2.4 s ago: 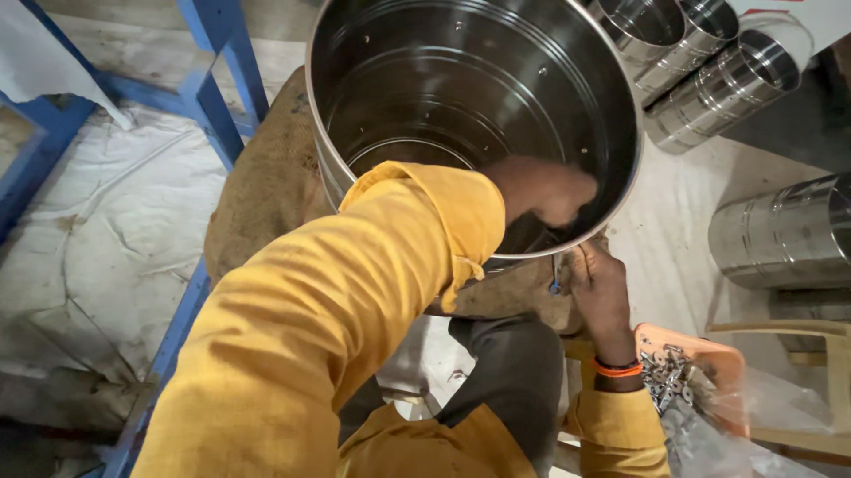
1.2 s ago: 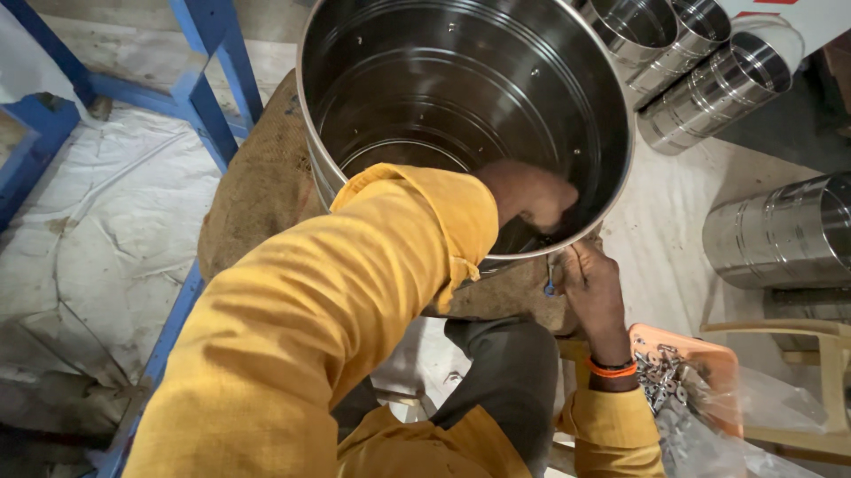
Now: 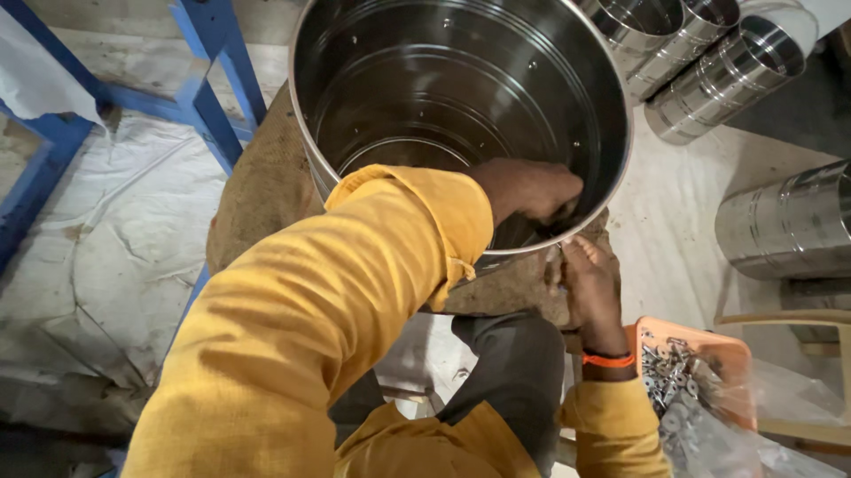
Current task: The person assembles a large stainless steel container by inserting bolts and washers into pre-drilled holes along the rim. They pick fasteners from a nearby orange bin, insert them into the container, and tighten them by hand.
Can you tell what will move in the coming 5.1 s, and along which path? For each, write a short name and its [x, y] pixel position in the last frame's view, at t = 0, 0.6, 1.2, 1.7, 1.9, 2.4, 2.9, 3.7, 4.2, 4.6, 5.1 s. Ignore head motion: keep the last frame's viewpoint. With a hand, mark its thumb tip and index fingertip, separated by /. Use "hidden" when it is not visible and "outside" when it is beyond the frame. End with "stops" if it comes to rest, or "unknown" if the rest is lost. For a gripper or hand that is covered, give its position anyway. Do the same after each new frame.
large stainless steel container: [456, 125] [456, 125] [456, 125] [456, 125] [456, 125] [470, 131] [470, 153] [468, 145] [469, 141] [453, 122] [453, 122]
steel bolt with eyelet head: [564, 245] [562, 244] [563, 236] [553, 222] [604, 156] stops
left hand: [547, 222]/[562, 213] [551, 221]/[567, 213] [542, 214]/[562, 210] [540, 198]/[554, 191] [565, 175]/[571, 158] [438, 224]/[413, 192] [532, 229]/[489, 223] [507, 247]/[517, 226] [500, 274]/[491, 249] [487, 357]/[502, 340] [487, 373]/[494, 353]
right hand: [562, 234]/[549, 249] [561, 239]/[553, 247] [560, 240]/[573, 240] [559, 222]/[552, 239] [568, 245]/[554, 249] [574, 360]/[570, 357] [729, 401]/[733, 396] [736, 388]/[738, 377] [731, 393]/[732, 393] [704, 372]/[706, 379] [759, 391]/[727, 383]

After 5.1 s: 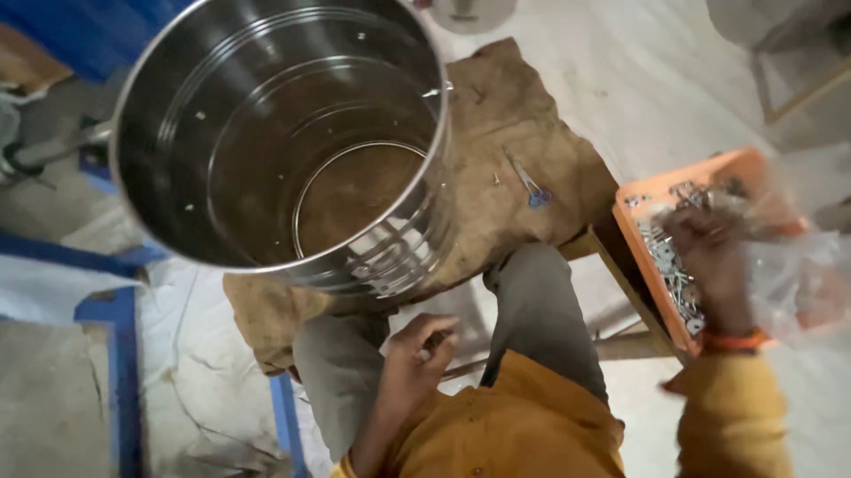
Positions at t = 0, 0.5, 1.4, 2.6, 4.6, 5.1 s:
steel bolt with eyelet head: hidden [438, 330] [433, 334] [456, 327] [455, 337] [455, 338]
left hand: [455, 340]/[453, 320] [435, 337]/[432, 338] [427, 335]/[433, 340] [453, 340]/[456, 329] [450, 338]/[444, 340] [451, 339]/[448, 339]
right hand: [714, 203]/[682, 214] [451, 329]/[447, 321] [444, 337]/[442, 331] [474, 327]/[469, 313] unknown

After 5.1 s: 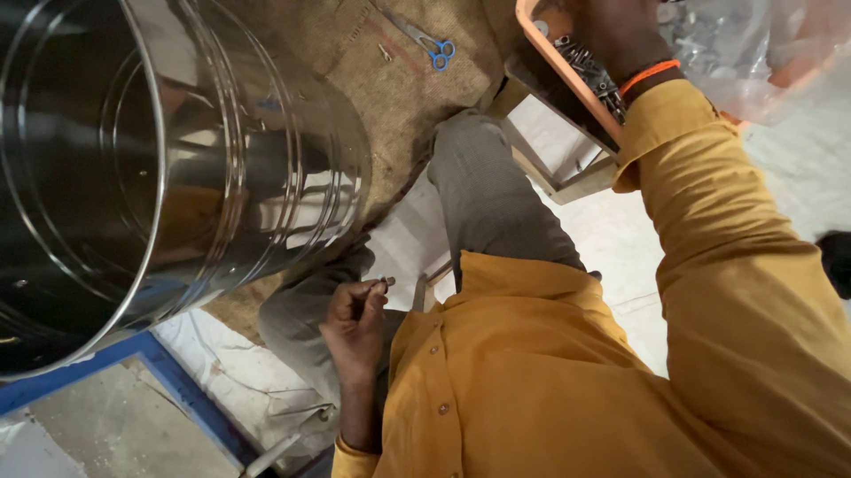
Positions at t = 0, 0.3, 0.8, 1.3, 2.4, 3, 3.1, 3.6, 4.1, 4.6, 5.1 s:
steel bolt with eyelet head: [384, 283] [374, 280] [360, 272] [343, 293] [332, 192] [246, 131] [243, 135] [233, 145] [228, 139] [238, 134] [252, 126]
left hand: [380, 287]/[378, 287] [373, 287]/[372, 285] [357, 274]/[364, 273] [348, 280]/[357, 283] [352, 297]/[352, 281] [351, 308]/[360, 300] [363, 305]/[374, 301] [317, 356]/[323, 340] [190, 134]/[172, 107] [229, 128]/[223, 111] [243, 114]/[235, 82]

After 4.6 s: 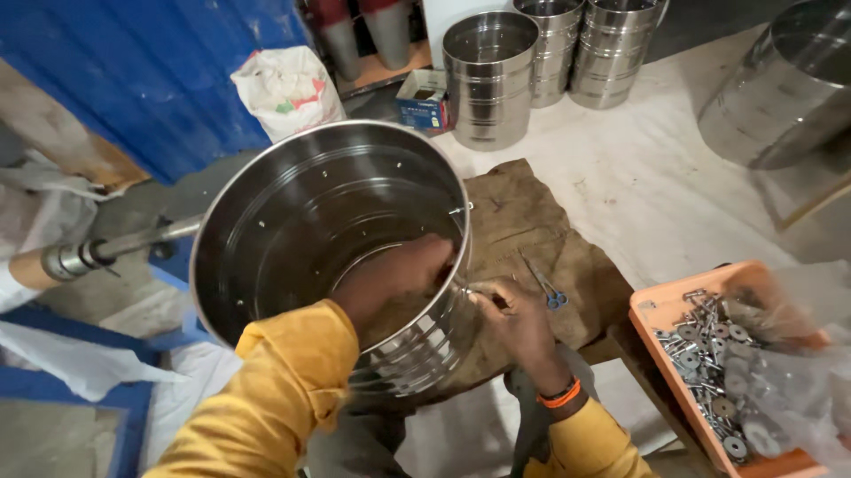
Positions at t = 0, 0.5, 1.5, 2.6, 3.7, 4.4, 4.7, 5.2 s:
left hand: [446, 279]/[449, 269] [452, 275]/[461, 257] [455, 287]/[462, 266] [454, 277]/[467, 261] [448, 267]/[456, 258] [454, 266]/[458, 256] [453, 265]/[462, 255] [453, 274]/[474, 257]
right hand: [475, 297]/[476, 286] [472, 296]/[473, 285] [446, 153]/[437, 77] [473, 293]/[477, 284] [472, 289]/[477, 283] [475, 287]/[484, 282] stops

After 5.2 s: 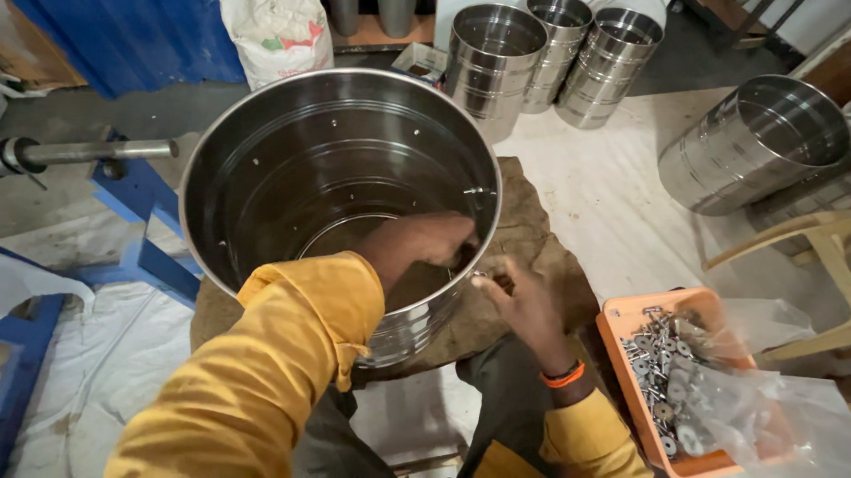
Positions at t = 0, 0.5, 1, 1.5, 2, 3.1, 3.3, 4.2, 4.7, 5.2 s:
large stainless steel container: [343, 212] [343, 212] [343, 212] [343, 212] [343, 212] [343, 212] [343, 212] [343, 212] [355, 221] [413, 235]
left hand: [454, 262]/[476, 250] [458, 265]/[476, 253] [457, 265]/[474, 256] [456, 262]/[474, 252] [460, 262]/[476, 254] [455, 264]/[475, 254] [457, 264]/[475, 253] [415, 250]/[399, 232] [338, 315]/[322, 299] [439, 295]/[436, 276]
right hand: [478, 281]/[488, 278] [482, 276]/[479, 285] [478, 273]/[479, 290] [476, 285]/[480, 274] [479, 274]/[480, 289] [478, 269]/[476, 292] [484, 271]/[478, 296] [496, 332]/[487, 350] [512, 361]/[518, 367] [522, 370]/[528, 371]

